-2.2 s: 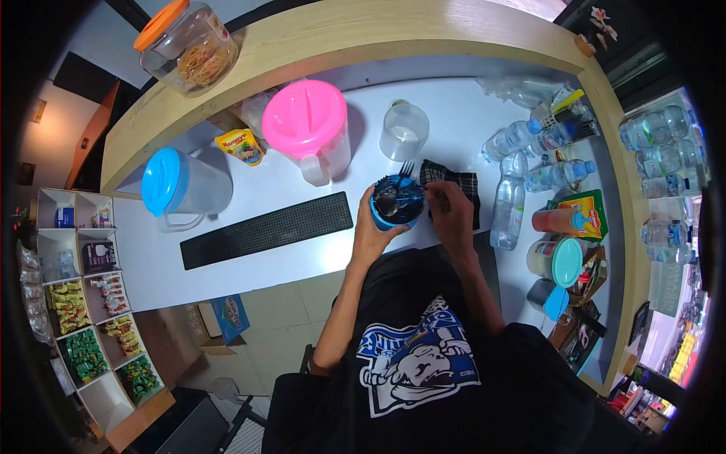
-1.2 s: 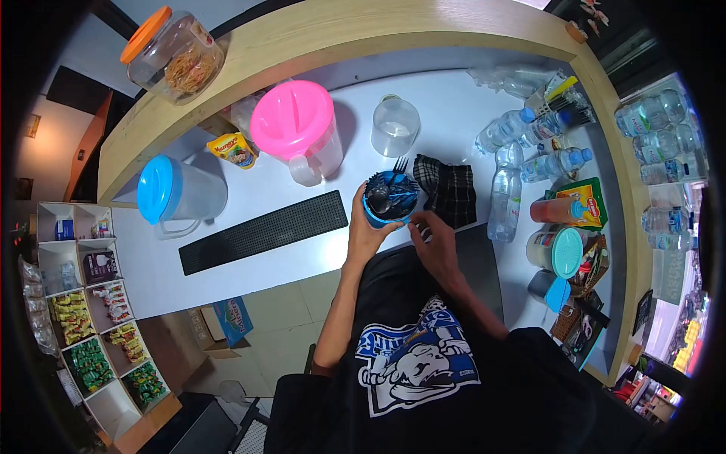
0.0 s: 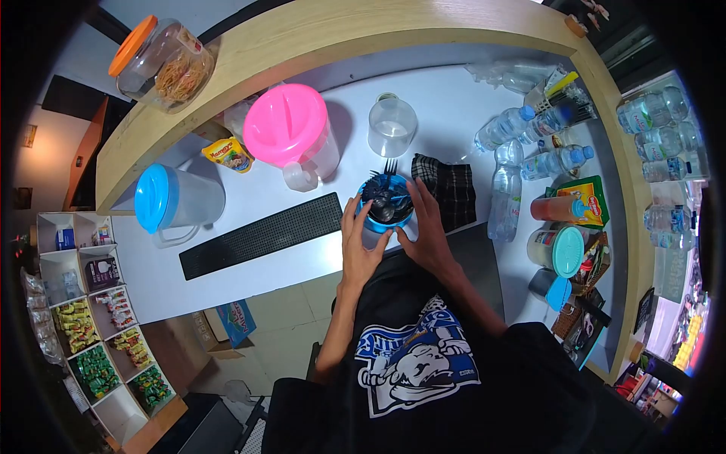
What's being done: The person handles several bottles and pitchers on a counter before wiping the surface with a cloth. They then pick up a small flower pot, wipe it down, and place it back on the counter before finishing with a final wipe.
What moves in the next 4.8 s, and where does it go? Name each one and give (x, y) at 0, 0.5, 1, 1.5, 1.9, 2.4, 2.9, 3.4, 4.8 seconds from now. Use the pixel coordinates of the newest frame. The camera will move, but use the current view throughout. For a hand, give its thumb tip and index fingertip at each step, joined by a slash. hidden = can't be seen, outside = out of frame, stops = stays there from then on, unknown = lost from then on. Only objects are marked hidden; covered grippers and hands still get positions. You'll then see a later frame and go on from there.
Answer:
clear plastic cylindrical cover: (391, 126) (391, 126) (391, 126) (391, 126) (392, 120) (417, 161) (394, 187) (391, 188) (377, 184)
left hand: (387, 233)/(371, 202) (386, 230)/(362, 196) (399, 230)/(364, 187) (402, 221)/(361, 180) (401, 222)/(352, 185) (397, 227)/(351, 191) (391, 226)/(353, 190) (393, 226)/(349, 191) (391, 210)/(360, 186)
right hand: (399, 230)/(410, 184) (402, 227)/(392, 202) (400, 229)/(413, 184) (403, 136)/(421, 118) (386, 129)/(419, 96) (442, 165)/(444, 132) (400, 221)/(412, 158) (393, 225)/(407, 162) (354, 198)/(375, 148)

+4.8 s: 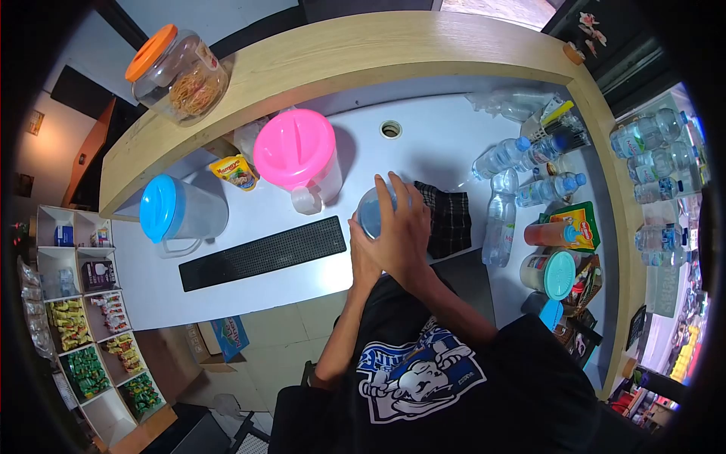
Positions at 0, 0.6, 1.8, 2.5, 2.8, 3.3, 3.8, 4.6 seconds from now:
blue cutlery holder with forks and spoons: hidden (378, 180) (371, 165) stops
clear plastic cylindrical cover: (380, 211) (381, 153) (373, 135) stops
black plaid cloth: (447, 219) (447, 219) (447, 219) (430, 206) (420, 219) (434, 230) stops
left hand: (391, 235)/(362, 212) (380, 198)/(349, 172) (375, 215)/(359, 191) (377, 248)/(379, 240) (375, 246)/(377, 239) (512, 117)/(510, 120) (558, 69)/(551, 55) (568, 60)/(563, 50)
right hand: (358, 224)/(381, 178) (372, 191)/(407, 147) (388, 192)/(405, 161) (416, 222)/(425, 196) (417, 232)/(424, 207) (579, 127)/(577, 130) (575, 74)/(587, 77) (570, 59)/(581, 55)

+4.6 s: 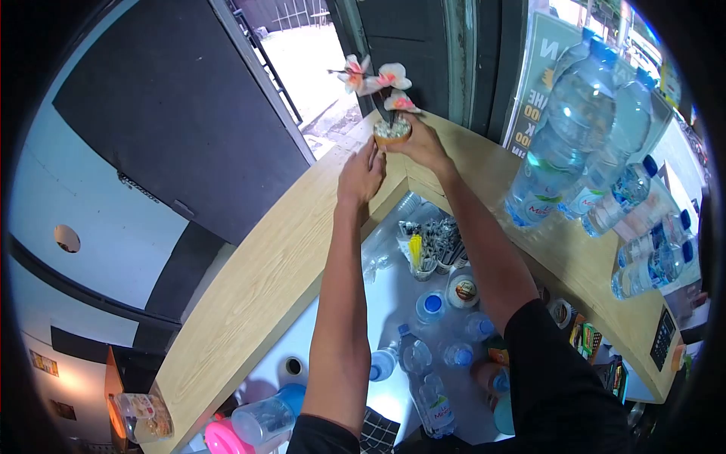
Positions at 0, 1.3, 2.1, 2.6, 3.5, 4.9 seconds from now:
black plaid cloth: (379, 431) (356, 430) outside (438, 406) (396, 123) (328, 194)
small flower pot with pink orchid: (392, 129) (378, 406) stops
left hand: (382, 156)/(372, 138) (370, 423)/(360, 411) outside/(353, 448) (337, 446)/(332, 436) (341, 426)/(326, 414) (341, 427)/(327, 414)
right hand: (384, 148)/(398, 114) (373, 413)/(376, 397) outside (466, 416)/(461, 394) (381, 136)/(392, 110) (345, 212)/(326, 180)

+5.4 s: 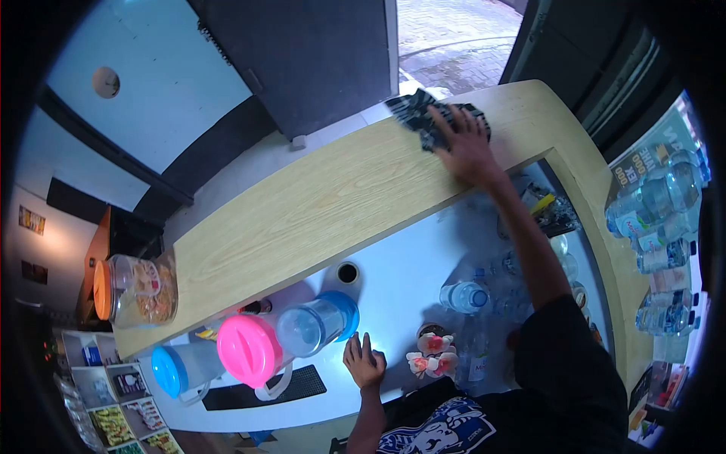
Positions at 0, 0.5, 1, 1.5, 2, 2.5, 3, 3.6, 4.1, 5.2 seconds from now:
black plaid cloth: (437, 120) (402, 142) (290, 211) (244, 196) (193, 280) (230, 212) (307, 199) (487, 104) (546, 91) (541, 113)
left hand: (375, 354)/(366, 336) (374, 355)/(365, 337) (287, 403)/(271, 409) stops
right hand: (436, 149)/(432, 108) (417, 169)/(399, 128) (332, 229)/(284, 203) (264, 215)/(235, 186) (216, 296)/(180, 277) (236, 235)/(219, 199) (336, 223)/(299, 188) (491, 126)/(492, 95) (539, 98)/(550, 83) (532, 126)/(542, 105)

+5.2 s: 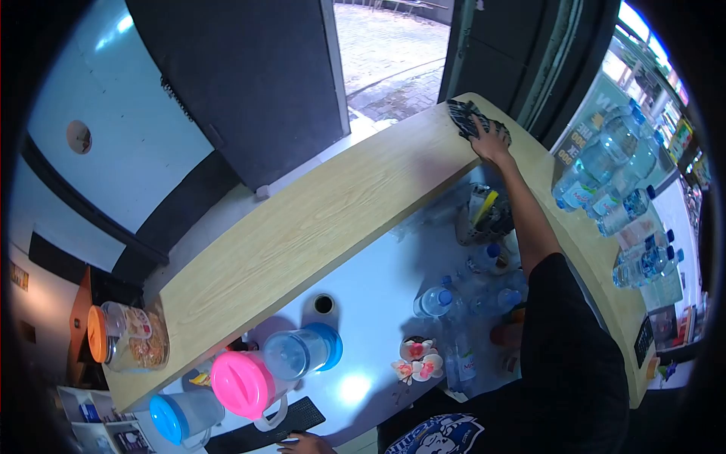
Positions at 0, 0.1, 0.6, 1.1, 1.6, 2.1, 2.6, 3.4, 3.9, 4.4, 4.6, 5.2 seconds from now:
black plaid cloth: (474, 121) (443, 119) (318, 205) (253, 210) (184, 323) (278, 423) (455, 409) (469, 377) (450, 394) (447, 410) (449, 394) (448, 382)
small flower pot with pink orchid: (416, 355) (416, 355) (416, 355) (416, 355) (416, 355) (416, 355) (416, 355) (419, 373) (421, 398) (420, 410) (435, 407) (427, 404)
left hand: (286, 434)/(276, 443) (286, 435)/(276, 444) (287, 435)/(276, 444) (289, 436)/(274, 446) (290, 436)/(274, 446) (299, 437)/(280, 441) (383, 406)/(373, 395) (438, 380)/(427, 362) (435, 407)/(416, 379) (429, 414)/(411, 384) (447, 427)/(411, 381) (411, 423)/(418, 388)
right hand: (468, 136)/(474, 115) (442, 137)/(444, 112) (341, 229)/(315, 198) (268, 231)/(251, 201) (210, 330)/(181, 322) (309, 435)/(295, 420) (465, 415)/(456, 412) (476, 396)/(485, 376) (458, 409)/(457, 395) (459, 416)/(462, 404) (462, 406)/(466, 385) (454, 406)/(461, 378)

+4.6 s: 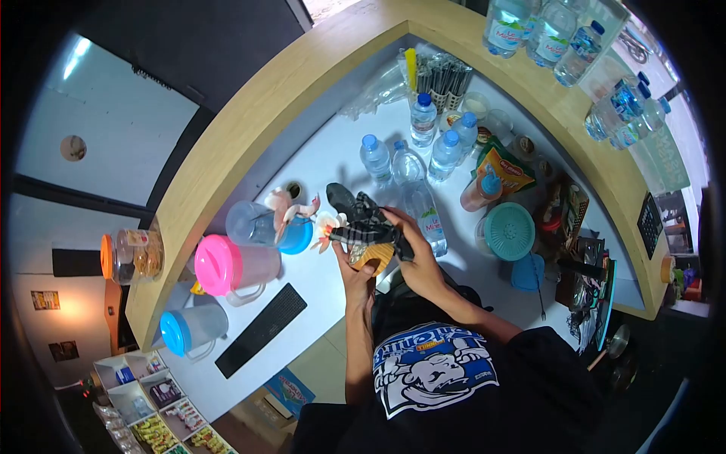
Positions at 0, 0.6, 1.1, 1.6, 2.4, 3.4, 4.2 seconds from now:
black plaid cloth: (370, 226) (373, 217) (379, 223) (375, 222) (342, 218) (355, 221) (366, 230)
small flower pot with pink orchid: (370, 252) (360, 248) (362, 248) (361, 245) (331, 246) (336, 38) outside
left hand: (370, 265)/(345, 226) (331, 259)/(352, 232) (359, 247)/(342, 224) (364, 248)/(367, 234) (355, 255)/(309, 237) (367, 44)/(330, 32) (415, 1)/outside
right hand: (396, 248)/(383, 212) (391, 251)/(386, 212) (393, 253)/(393, 214) (389, 255)/(389, 216) (363, 266)/(351, 226) (366, 225)/(364, 210) (363, 227)/(361, 211)

